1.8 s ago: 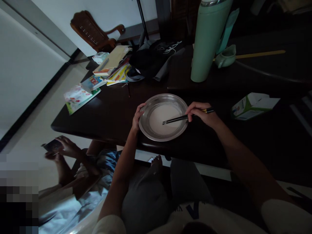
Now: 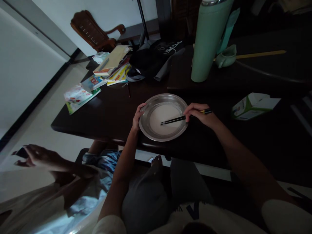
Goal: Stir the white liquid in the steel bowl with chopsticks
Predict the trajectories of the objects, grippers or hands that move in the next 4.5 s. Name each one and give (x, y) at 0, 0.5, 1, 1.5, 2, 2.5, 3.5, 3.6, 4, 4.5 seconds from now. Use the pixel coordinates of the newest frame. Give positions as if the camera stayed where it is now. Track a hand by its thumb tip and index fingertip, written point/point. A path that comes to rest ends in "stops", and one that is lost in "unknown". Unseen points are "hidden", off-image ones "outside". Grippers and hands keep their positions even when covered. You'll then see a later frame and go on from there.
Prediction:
pair of black chopsticks with gold bands: (186, 118) (184, 115) (188, 112) (191, 111) (193, 113) (191, 115) (184, 117) (185, 113) (184, 116) (188, 112)
right hand: (188, 111)/(185, 115) (187, 110)/(183, 113) (189, 107)/(186, 110) (192, 106)/(188, 109) (193, 106)/(189, 111) (192, 108)/(189, 112) (186, 112)/(183, 116) (187, 110)/(184, 114) (186, 111)/(182, 115) (190, 107)/(186, 111)

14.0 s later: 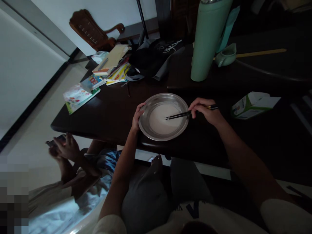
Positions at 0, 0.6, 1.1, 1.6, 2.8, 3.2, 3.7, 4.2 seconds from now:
pair of black chopsticks with gold bands: (192, 112) (184, 116) (183, 116) (183, 115) (187, 117) (189, 116) (186, 117) (184, 117)
right hand: (191, 107)/(189, 111) (187, 111)/(183, 115) (186, 112)/(182, 115) (185, 112)/(182, 115) (188, 111)/(185, 115) (189, 110)/(186, 114) (187, 112)/(184, 116) (186, 112)/(183, 116)

